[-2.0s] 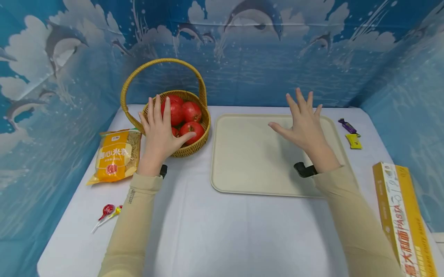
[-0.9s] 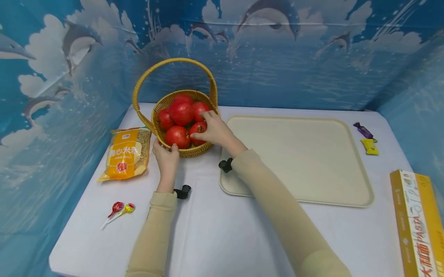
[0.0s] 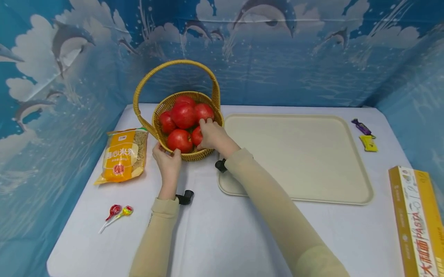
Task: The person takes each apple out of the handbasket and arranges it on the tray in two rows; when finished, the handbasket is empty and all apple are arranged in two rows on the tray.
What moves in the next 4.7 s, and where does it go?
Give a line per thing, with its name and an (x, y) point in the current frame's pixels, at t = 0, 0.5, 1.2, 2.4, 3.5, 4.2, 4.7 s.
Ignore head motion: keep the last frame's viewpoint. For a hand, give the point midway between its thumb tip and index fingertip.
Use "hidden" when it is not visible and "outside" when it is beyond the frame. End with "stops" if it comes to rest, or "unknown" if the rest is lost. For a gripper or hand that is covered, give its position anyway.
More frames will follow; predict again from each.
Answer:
red apple: (199, 135) (208, 123) (254, 124) stops
red apple: (184, 115) (184, 115) (184, 115) (184, 115) (186, 115) (243, 112) (292, 118)
right hand: (205, 136) (213, 123) (261, 124) (210, 110) (193, 109) (251, 109) (301, 115)

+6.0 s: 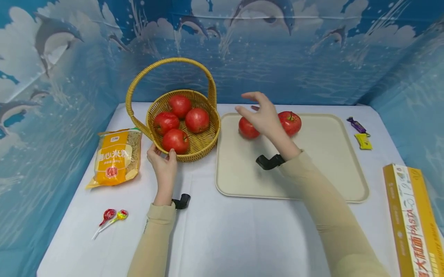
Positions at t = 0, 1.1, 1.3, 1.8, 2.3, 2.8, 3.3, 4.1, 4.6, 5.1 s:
red apple: (197, 120) (196, 121) (195, 122) (212, 111) (302, 104) (328, 123) (326, 127) stops
right hand: (246, 102) (198, 119) (197, 119) (218, 107) (309, 99) (337, 116) (336, 124) (240, 116) (189, 133) (182, 140)

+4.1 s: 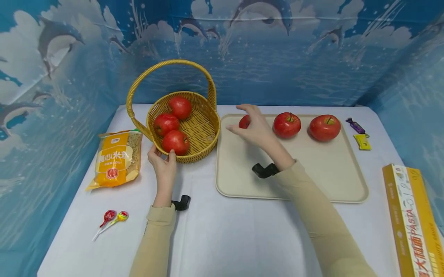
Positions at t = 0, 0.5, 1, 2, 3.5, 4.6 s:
red apple: (176, 142) (176, 142) (175, 141) (226, 135) (257, 158) (257, 158)
right hand: (239, 116) (189, 133) (182, 141) (229, 135) (233, 124) (170, 131)

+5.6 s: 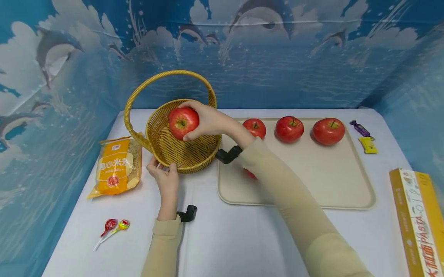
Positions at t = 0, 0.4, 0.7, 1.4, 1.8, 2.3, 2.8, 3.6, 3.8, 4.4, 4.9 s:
red apple: (184, 123) (266, 129) (300, 146) (302, 162) stops
red apple: (181, 118) (181, 118) (181, 118) (181, 118) (181, 118) (181, 118) (183, 121) (183, 124) (184, 126) (182, 124) (261, 120)
right hand: (189, 123) (270, 125) (307, 142) (310, 158) (310, 140) (227, 116) (183, 107) (184, 123) (185, 121) (189, 116) (270, 108)

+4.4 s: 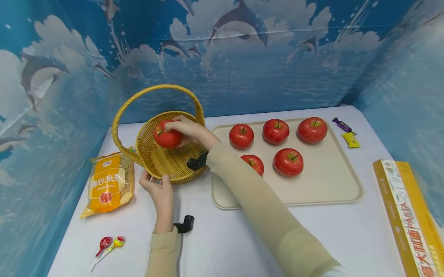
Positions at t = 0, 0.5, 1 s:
red apple: (169, 134) (240, 124) hidden
right hand: (176, 125) (251, 113) unknown

